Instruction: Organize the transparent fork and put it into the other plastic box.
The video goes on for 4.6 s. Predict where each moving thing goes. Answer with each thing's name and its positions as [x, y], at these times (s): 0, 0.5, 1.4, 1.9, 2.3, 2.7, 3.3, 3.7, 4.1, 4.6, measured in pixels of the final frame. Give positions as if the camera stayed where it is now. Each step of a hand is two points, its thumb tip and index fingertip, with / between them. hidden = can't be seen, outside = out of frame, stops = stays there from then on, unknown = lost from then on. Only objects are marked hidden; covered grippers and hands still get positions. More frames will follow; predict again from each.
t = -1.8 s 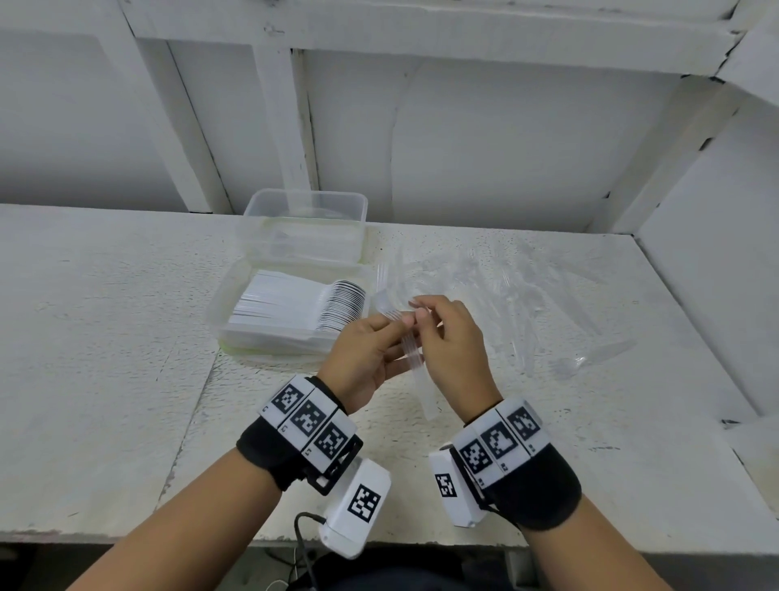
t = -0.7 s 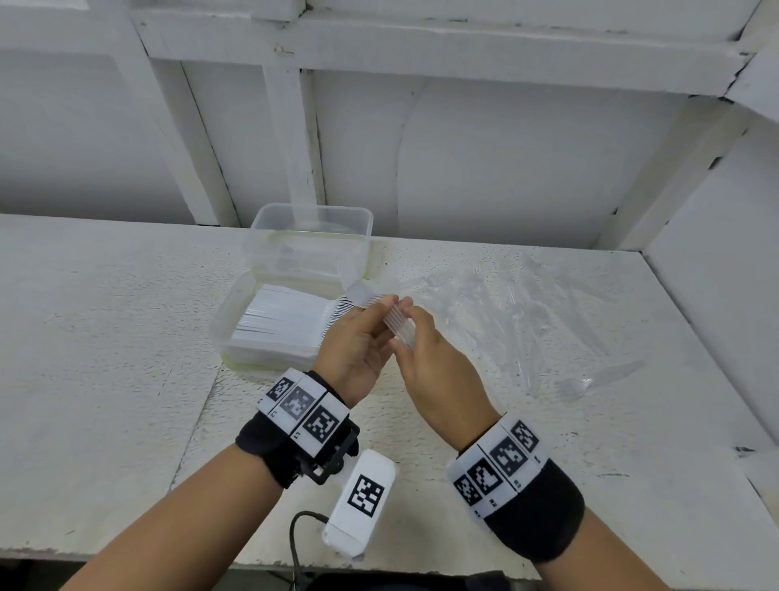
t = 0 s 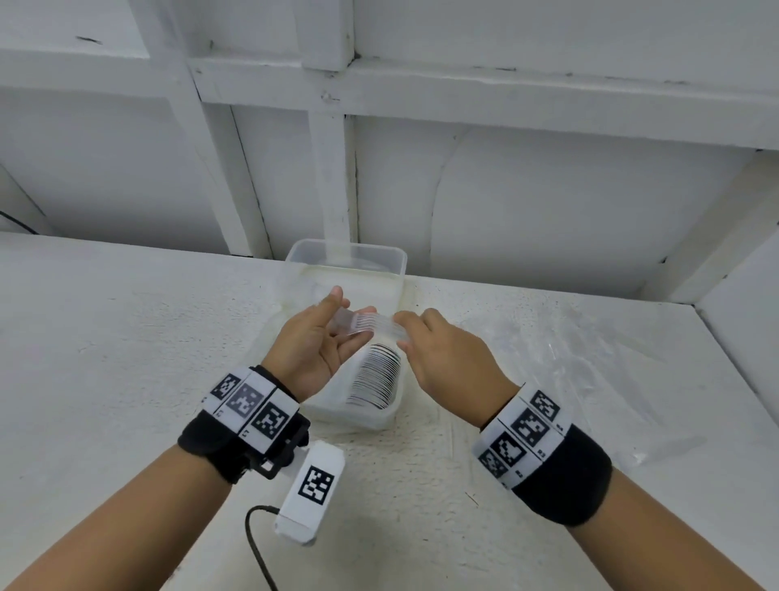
stack of clear plastic forks: [369, 323] [335, 241] [331, 284] [339, 287] hidden hidden hidden hidden hidden hidden
bunch of clear plastic forks: hidden hidden hidden hidden hidden hidden [442, 428] [425, 451] [464, 380] [475, 396]
bunch of clear plastic forks: hidden hidden hidden hidden hidden hidden hidden hidden [583, 471] [555, 430]
left hand: [340, 282]/[350, 301] [279, 226]/[275, 242] [286, 263]/[289, 265] [303, 229]/[307, 229] [430, 357]/[446, 361] [472, 437]/[445, 426] [432, 472]/[431, 465] [390, 487]/[403, 483] [469, 387]/[463, 400] [462, 408]/[454, 424]
right hand: [395, 331]/[391, 314] [367, 242]/[365, 242] [355, 277]/[345, 278] [379, 271]/[364, 256] [492, 426]/[478, 397] [511, 490]/[504, 461] [492, 460]/[509, 456] [521, 475]/[531, 494] [579, 450]/[569, 464] [528, 419]/[533, 421]

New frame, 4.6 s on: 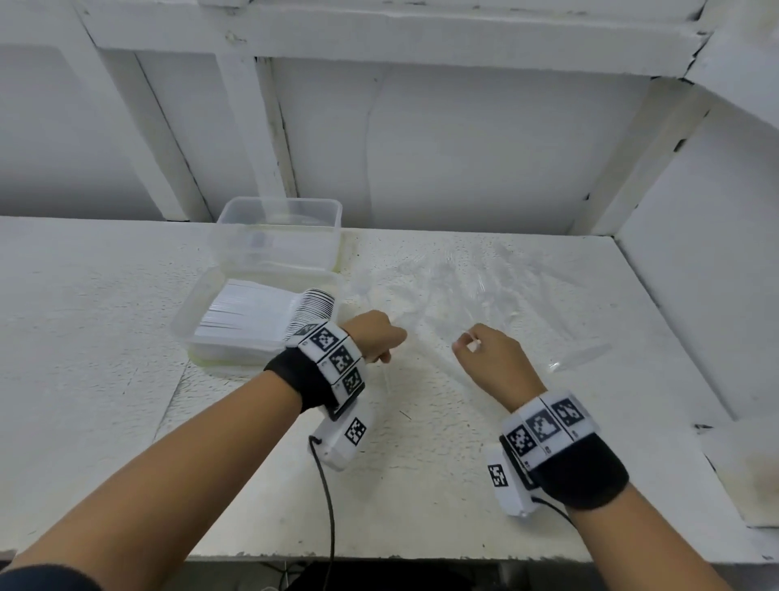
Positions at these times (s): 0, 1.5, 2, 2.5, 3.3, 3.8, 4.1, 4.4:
bunch of clear plastic forks: [404, 327] [402, 327] [354, 330] [347, 321] [345, 302] [329, 309] [333, 318] [332, 323]
bunch of clear plastic forks: [475, 347] [474, 323] [419, 307] [427, 246] [391, 268] stops
left hand: [393, 339]/[386, 353] [398, 341]/[388, 352] [351, 336]/[353, 341] [343, 321]/[347, 328] [350, 312]/[350, 323] [338, 295]/[350, 311] [330, 292]/[339, 311] [334, 293]/[352, 314]
right hand: [450, 340]/[457, 343] [456, 308]/[459, 319] [428, 314]/[432, 323] [426, 243]/[423, 254] [362, 272]/[356, 287] [362, 260]/[366, 272] [363, 257]/[370, 267] [367, 259]/[373, 268]

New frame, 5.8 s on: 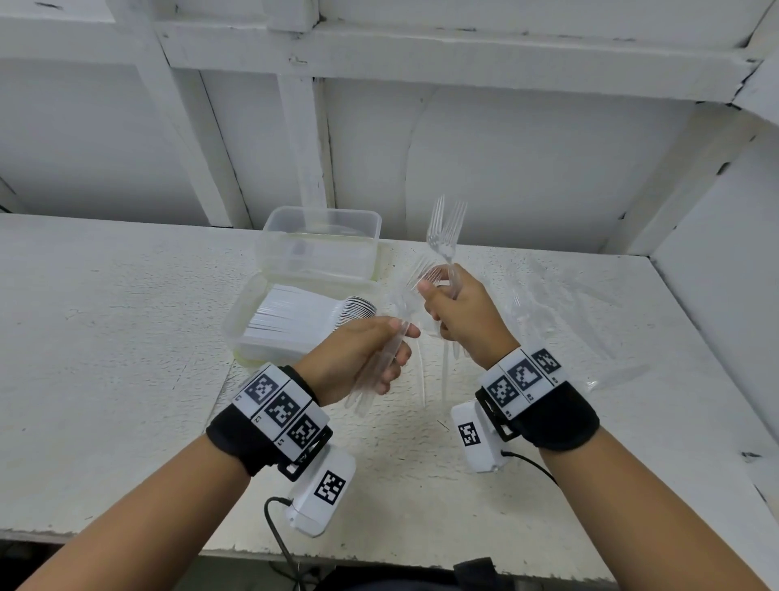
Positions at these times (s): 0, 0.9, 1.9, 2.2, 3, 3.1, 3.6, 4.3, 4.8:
bunch of clear plastic forks: [392, 341] [387, 335] [394, 346] [396, 351] [388, 338] [390, 338] [397, 333] [370, 282] [349, 198]
bunch of clear plastic forks: [447, 278] [453, 276] [445, 283] [443, 281] [423, 317] [420, 328] hidden hidden hidden
left hand: [401, 317]/[420, 335] [402, 321]/[413, 325] [415, 334]/[419, 351] [415, 338]/[426, 354] [401, 327]/[404, 318] [403, 326]/[408, 316] [401, 315]/[418, 318] [378, 271]/[388, 268] [275, 204]/[279, 213]
right hand: [421, 278]/[422, 282] [435, 281]/[427, 266] [441, 271]/[425, 272] [436, 271]/[421, 272] [426, 304]/[420, 303] [416, 313]/[410, 307] [410, 312]/[395, 294] [381, 297]/[382, 268] [370, 205]/[369, 193]

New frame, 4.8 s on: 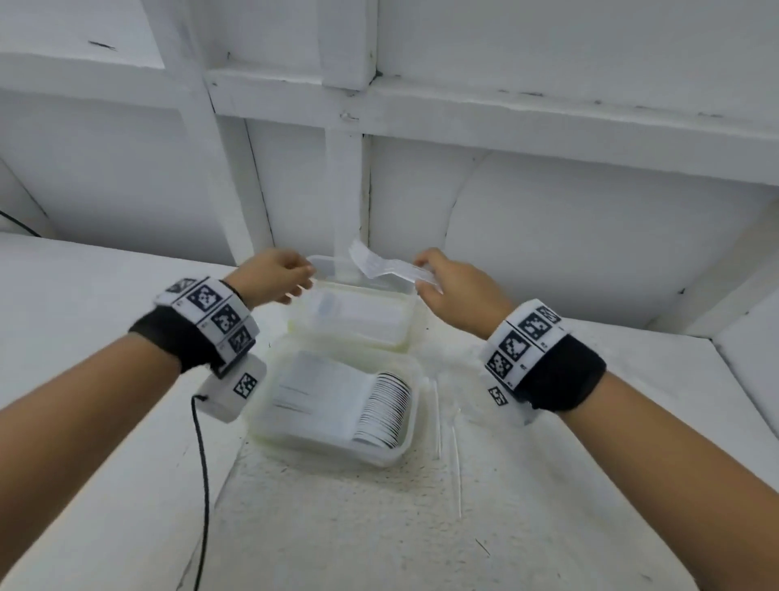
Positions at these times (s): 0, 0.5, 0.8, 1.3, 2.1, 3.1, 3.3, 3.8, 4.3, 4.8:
bunch of clear plastic forks: [392, 267] [343, 277] [338, 289] [340, 300] hidden hidden hidden hidden hidden hidden
bunch of clear plastic forks: hidden hidden hidden hidden hidden hidden [440, 433] [444, 385] [445, 386] [464, 403]
bunch of clear plastic forks: hidden hidden hidden hidden hidden hidden [485, 422] [569, 446] [577, 439] [575, 442]
left hand: [311, 266]/[313, 274] [288, 288]/[292, 294] [289, 291]/[293, 285] [289, 291]/[293, 283] [388, 302]/[399, 308] [466, 482]/[443, 447] [441, 476]/[442, 456] [467, 393]/[457, 391] [460, 402]/[450, 394] [463, 442]/[466, 432]
right hand: [416, 278]/[414, 262] [377, 276]/[367, 265] [373, 286]/[361, 279] [370, 293]/[364, 293] [443, 336]/[429, 329] [495, 424]/[500, 418] [501, 427]/[511, 439] [568, 424]/[573, 428] stops

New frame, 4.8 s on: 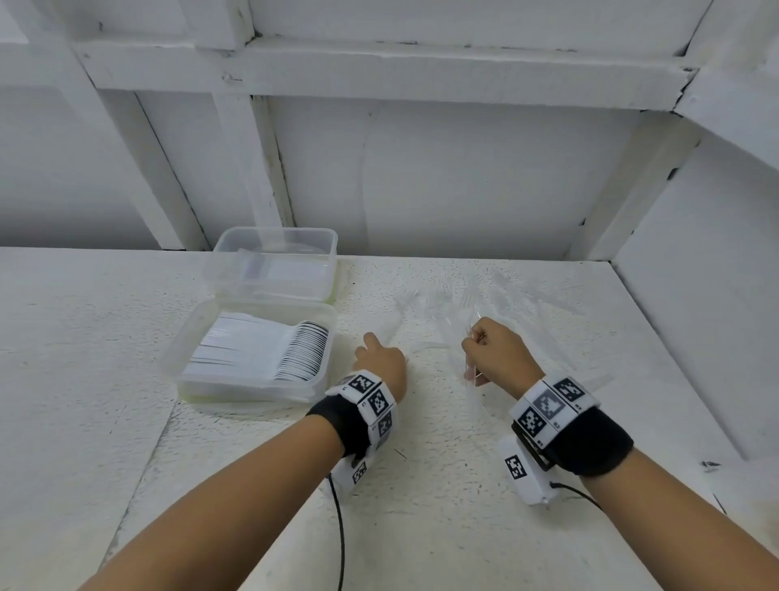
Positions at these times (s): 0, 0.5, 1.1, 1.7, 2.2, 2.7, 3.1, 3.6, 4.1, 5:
bunch of clear plastic forks: [385, 341] [369, 370] [339, 386] [396, 378] [372, 411] [354, 400] [365, 401] [362, 375] [374, 378] [369, 377]
bunch of clear plastic forks: [472, 353] [459, 341] [401, 358] [481, 386] [430, 319] [408, 314] [404, 336] [412, 297] [424, 352] [431, 349]
left hand: [384, 374]/[390, 368] [364, 387]/[377, 374] [353, 384]/[356, 395] [422, 381]/[403, 396] [375, 380]/[381, 397] [358, 378]/[367, 392] [367, 383]/[376, 399] [382, 369]/[395, 375] [394, 371]/[394, 397] [382, 362]/[383, 385]
right hand: [469, 342]/[470, 344] [450, 327]/[445, 331] [401, 348]/[405, 361] [460, 360]/[447, 364] [422, 316]/[420, 324] [413, 326]/[420, 329] [402, 352]/[407, 343] [407, 292]/[405, 289] [415, 341]/[416, 354] [412, 331]/[408, 342]

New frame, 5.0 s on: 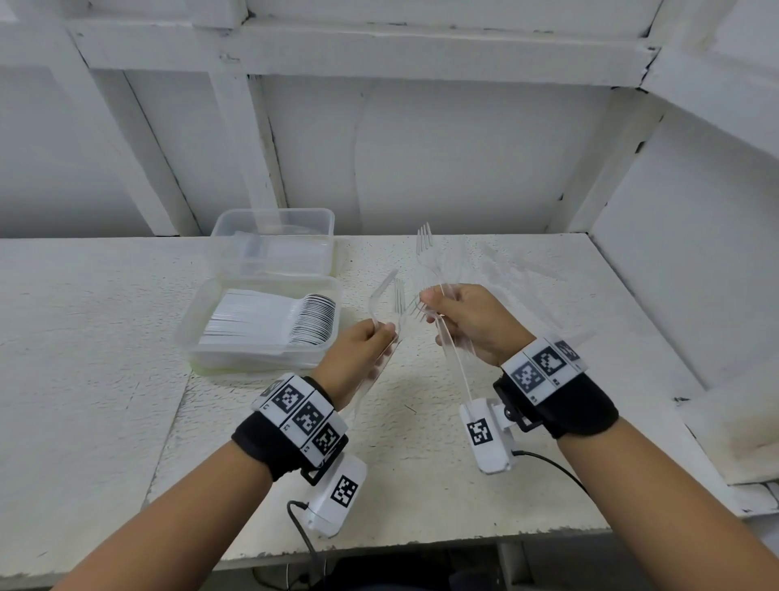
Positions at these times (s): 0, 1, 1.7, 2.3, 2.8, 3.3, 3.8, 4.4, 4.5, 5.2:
bunch of clear plastic forks: [381, 335] [389, 353] [381, 348] [363, 312] [377, 332] [374, 319] [369, 331] [380, 345] [374, 347] [375, 338]
bunch of clear plastic forks: [438, 305] [439, 296] [431, 290] [446, 281] [442, 281] [451, 282] [464, 257] [419, 276] [421, 278] [414, 313]
left hand: [392, 321]/[395, 341] [384, 329]/[404, 340] [384, 332]/[403, 349] [375, 306]/[382, 330] [383, 314]/[400, 335] [381, 314]/[386, 333] [379, 318]/[393, 335] [390, 315]/[406, 333] [387, 317]/[398, 331] [384, 316]/[398, 317]
right hand: [420, 289]/[416, 299] [421, 284]/[417, 292] [416, 279]/[410, 283] [427, 270]/[424, 279] [416, 268]/[411, 280] [435, 273]/[433, 280] [440, 251]/[441, 250] [394, 295]/[422, 278] [407, 284]/[428, 274] [411, 302]/[396, 303]

